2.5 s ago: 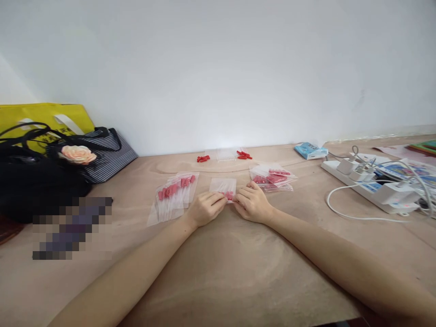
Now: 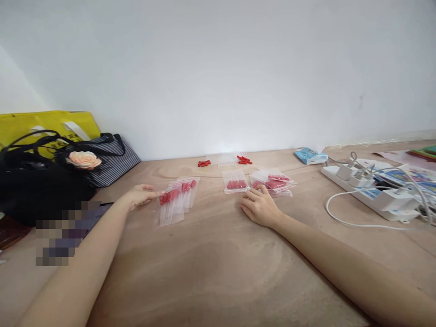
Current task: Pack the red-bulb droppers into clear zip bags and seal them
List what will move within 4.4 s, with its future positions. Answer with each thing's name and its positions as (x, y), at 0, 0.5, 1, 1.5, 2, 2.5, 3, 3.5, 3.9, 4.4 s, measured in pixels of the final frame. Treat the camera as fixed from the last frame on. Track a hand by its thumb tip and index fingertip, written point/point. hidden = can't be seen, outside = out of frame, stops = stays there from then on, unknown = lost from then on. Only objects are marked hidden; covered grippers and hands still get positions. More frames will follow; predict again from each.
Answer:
clear zip bag of red-bulb droppers: hidden (166, 211) (193, 176) (211, 197) stops
right hand: (242, 203)/(243, 206) (242, 203)/(243, 206) (242, 202)/(244, 205) (230, 209)/(228, 203) (227, 205)/(229, 207) (229, 207)/(232, 211) (223, 208)/(225, 212) stops

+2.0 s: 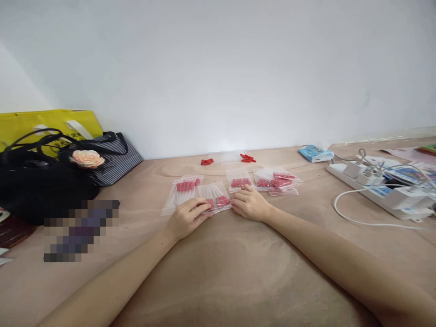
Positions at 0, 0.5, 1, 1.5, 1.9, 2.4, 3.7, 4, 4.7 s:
clear zip bag of red-bulb droppers: (215, 198) (218, 198) (217, 197) (216, 197) (217, 196) (216, 197) (242, 180) stops
clear zip bag of red-bulb droppers: (182, 194) (182, 194) (182, 194) (182, 194) (182, 194) (182, 194) (181, 194) (183, 190) (188, 177)
left hand: (209, 213)/(211, 208) (206, 212)/(207, 215) (221, 210)/(224, 210) (220, 209)/(222, 209) (219, 209)/(222, 209) (220, 209)/(221, 210) (184, 188)/(174, 186) unknown
right hand: (232, 204)/(234, 205) (234, 205)/(237, 210) (228, 207)/(230, 210) (229, 205)/(229, 208) (230, 203)/(229, 206) (228, 205)/(227, 208) (254, 182)/(251, 184) (253, 187)/(250, 187) (251, 200)/(249, 201)

